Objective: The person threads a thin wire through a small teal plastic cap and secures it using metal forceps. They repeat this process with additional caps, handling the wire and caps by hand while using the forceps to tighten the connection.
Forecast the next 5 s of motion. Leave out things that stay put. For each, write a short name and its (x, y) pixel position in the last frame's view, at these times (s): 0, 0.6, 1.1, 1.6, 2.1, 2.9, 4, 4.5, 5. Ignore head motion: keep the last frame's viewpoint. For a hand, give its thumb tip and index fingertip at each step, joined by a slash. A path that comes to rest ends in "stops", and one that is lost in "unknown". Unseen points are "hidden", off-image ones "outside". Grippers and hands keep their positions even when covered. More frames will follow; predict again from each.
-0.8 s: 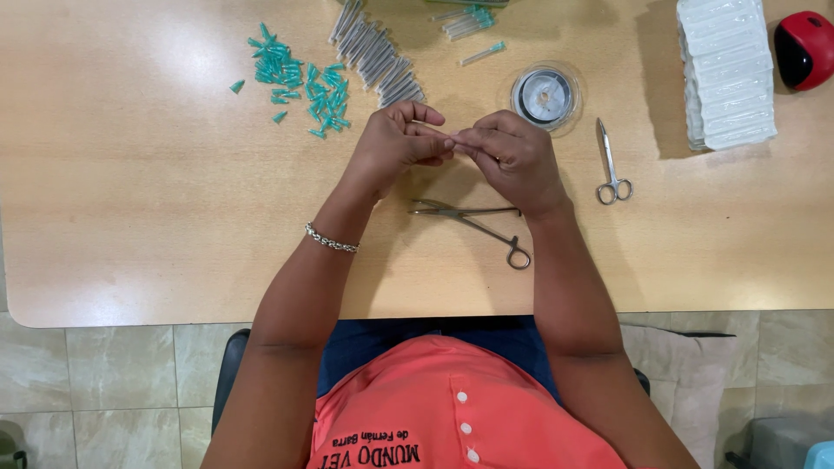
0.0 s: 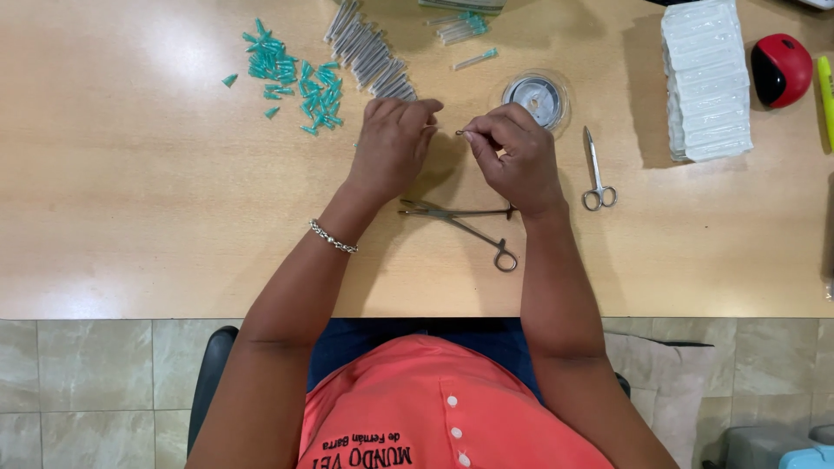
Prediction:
left hand: (433, 124)/(438, 109) (447, 133)/(448, 103) (448, 134)/(451, 105) (448, 135)/(454, 111) (447, 132)/(457, 116) (443, 141)/(446, 139) (448, 147)/(452, 145) (450, 148)/(456, 140) (451, 149)/(455, 135)
right hand: (471, 130)/(470, 130) (470, 125)/(471, 127) (464, 124)/(466, 123) (452, 143)/(454, 120) (469, 125)/(469, 113) (455, 146)/(461, 112) (451, 148)/(454, 136) (456, 139)/(465, 116) (459, 138)/(465, 121)

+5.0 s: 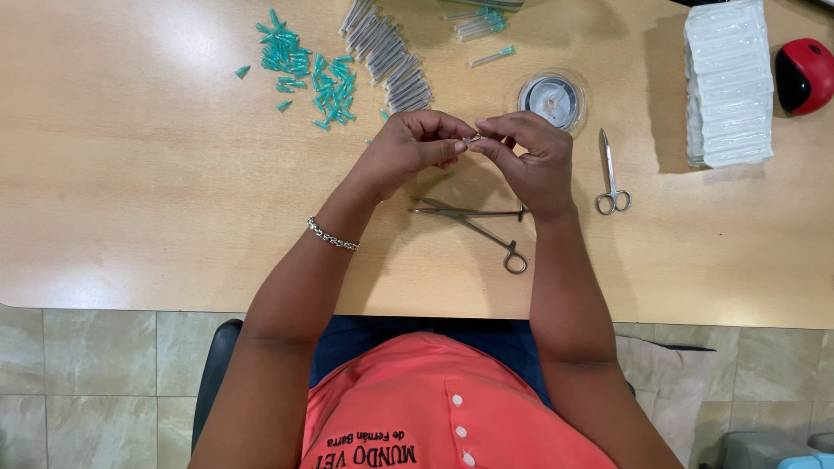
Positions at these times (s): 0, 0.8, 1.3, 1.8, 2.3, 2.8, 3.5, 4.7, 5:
thin bent metal needle: (473, 135) (467, 140) (469, 135) (466, 133) (468, 125) (483, 116) (564, 88) hidden hidden
needle with teal hub: (508, 51) (508, 51) (508, 51) (508, 51) (508, 51) (508, 51) (508, 51) (486, 117) (473, 134)
clear plastic needle cover: (487, 59) (487, 59) (487, 59) (487, 59) (487, 59) (487, 59) (487, 59) (478, 119) (466, 136)
left hand: (465, 149)/(470, 135) (462, 146)/(465, 143) (467, 140)/(465, 136) (464, 144)/(466, 130) (463, 140)/(459, 117) (396, 81)/(394, 79) (363, 83)/(358, 69) (472, 122)/(470, 117) (462, 138)/(461, 132)
right hand: (474, 139)/(481, 121) (467, 141)/(472, 136) (469, 133)/(474, 129) (472, 129)/(473, 125) (475, 124)/(474, 118) (490, 118)/(485, 113) (571, 95)/(568, 85) (492, 114)/(492, 110) (477, 128)/(479, 124)

